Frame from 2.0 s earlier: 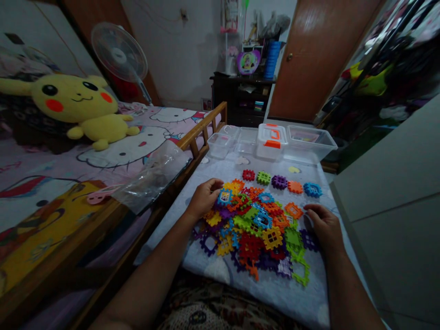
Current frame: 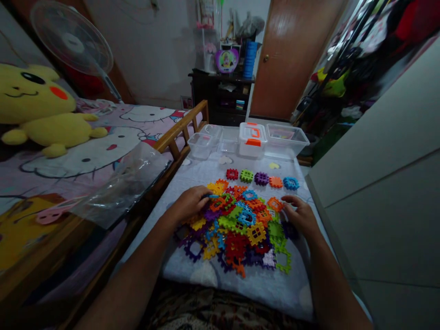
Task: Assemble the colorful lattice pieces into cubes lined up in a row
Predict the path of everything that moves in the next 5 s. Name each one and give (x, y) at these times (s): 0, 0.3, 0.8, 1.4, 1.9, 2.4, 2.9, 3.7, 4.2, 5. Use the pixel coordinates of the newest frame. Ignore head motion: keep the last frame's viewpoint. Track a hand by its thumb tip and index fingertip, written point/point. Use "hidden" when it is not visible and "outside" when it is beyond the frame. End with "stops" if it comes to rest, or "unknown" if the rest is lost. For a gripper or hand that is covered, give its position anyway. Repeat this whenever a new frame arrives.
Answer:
blue lattice piece with picture center: (214, 196) (211, 200) (210, 199) (210, 199) (210, 199) (210, 199) (239, 190) (262, 200) (261, 201) (295, 178)
blue lattice piece with round opening: (250, 195) (250, 195) (258, 193) (260, 203) (260, 202) (261, 201) hidden hidden hidden hidden
left hand: (209, 199)/(214, 198) (207, 205)/(212, 200) (205, 194)/(204, 190) (203, 191)/(203, 188) (202, 193)/(203, 189) (207, 210)/(212, 196) (234, 199)/(242, 177) (203, 189)/(200, 183) stops
right hand: (283, 203)/(281, 201) (266, 202)/(255, 198) (265, 195)/(261, 194) (267, 201)/(265, 198) (264, 202)/(262, 196) (260, 207)/(261, 198) (248, 205)/(245, 181) (267, 207)/(263, 195) (262, 209)/(262, 204) (295, 185)/(292, 174)

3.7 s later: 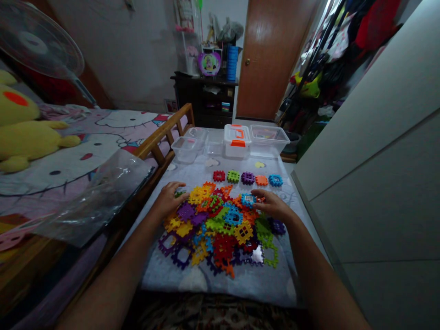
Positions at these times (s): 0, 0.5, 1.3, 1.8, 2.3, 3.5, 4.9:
blue lattice piece with picture center: (249, 199) (248, 200) (279, 175) stops
right hand: (254, 205)/(250, 194) (249, 208)/(249, 203) (280, 182)/(277, 171) (279, 186)/(273, 171) (277, 187)/(271, 175) (273, 199)/(270, 201) (275, 197)/(272, 198)

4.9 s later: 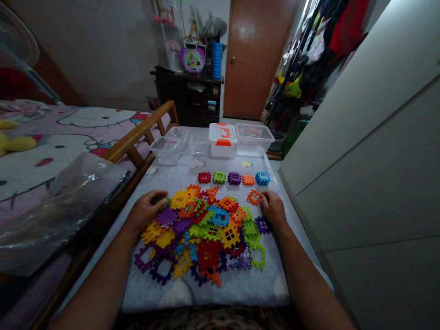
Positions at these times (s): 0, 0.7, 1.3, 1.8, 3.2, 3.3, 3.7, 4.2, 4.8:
orange lattice window piece: (229, 204) (229, 204) (228, 202) (259, 188) (253, 196) (253, 196) (254, 183) (249, 178) (249, 179)
right hand: (261, 196)/(259, 197) (236, 211)/(222, 196) (231, 210)/(225, 202) (255, 192)/(257, 185) (250, 202)/(255, 195) (250, 202)/(256, 195) (252, 190)/(254, 180) (249, 186)/(246, 174) (251, 183)/(249, 168)

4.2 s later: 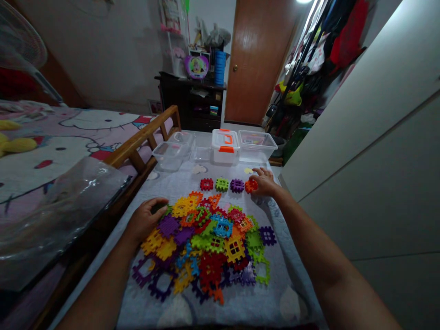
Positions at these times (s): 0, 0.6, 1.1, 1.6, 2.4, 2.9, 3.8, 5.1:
red lattice piece: (236, 216) (236, 216) (236, 216) (236, 214) (257, 200) (251, 207) stops
dark red lattice piece: (212, 266) (212, 266) (212, 266) (212, 266) (212, 266) (212, 266) (211, 268) (231, 231)
right hand: (252, 194)/(249, 182) (254, 191)/(252, 175) (249, 223)/(245, 213) (244, 222)/(234, 212) (265, 203)/(260, 201) (255, 213)/(251, 215) (215, 278)/(205, 263) (230, 241)/(225, 222)

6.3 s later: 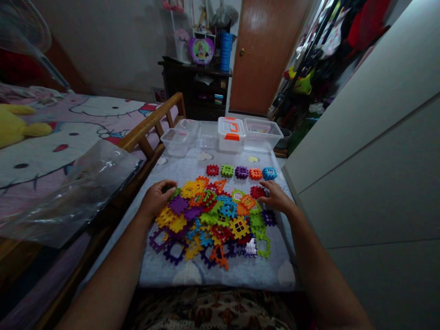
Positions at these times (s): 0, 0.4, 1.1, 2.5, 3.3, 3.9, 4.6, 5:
dark red lattice piece: (258, 192) (257, 191) (258, 192) (212, 168) stops
orange lattice piece: (248, 202) (248, 202) (248, 202) hidden (248, 201) (258, 192) stops
right hand: (260, 198)/(257, 185) (259, 199)/(257, 188) (261, 200)/(261, 192) (212, 177)/(214, 166) (250, 209)/(244, 199) (261, 193)/(260, 185) (245, 216)/(238, 206) (246, 207)/(240, 204)

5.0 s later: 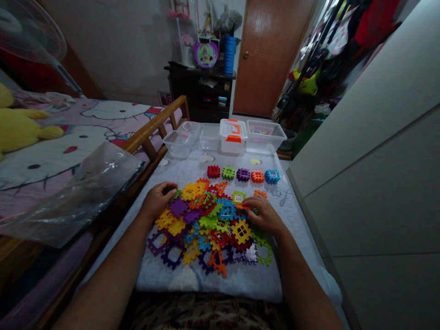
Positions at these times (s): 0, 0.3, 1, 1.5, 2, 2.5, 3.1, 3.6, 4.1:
solid orange lattice piece: (241, 205) (261, 193) (261, 196) (260, 196) (259, 196) (262, 191) (258, 175) stops
right hand: (247, 211)/(241, 208) (266, 192)/(265, 186) (263, 203)/(262, 189) (261, 202)/(263, 193) (260, 203)/(262, 190) (262, 198)/(263, 188) (258, 182)/(258, 172) stops

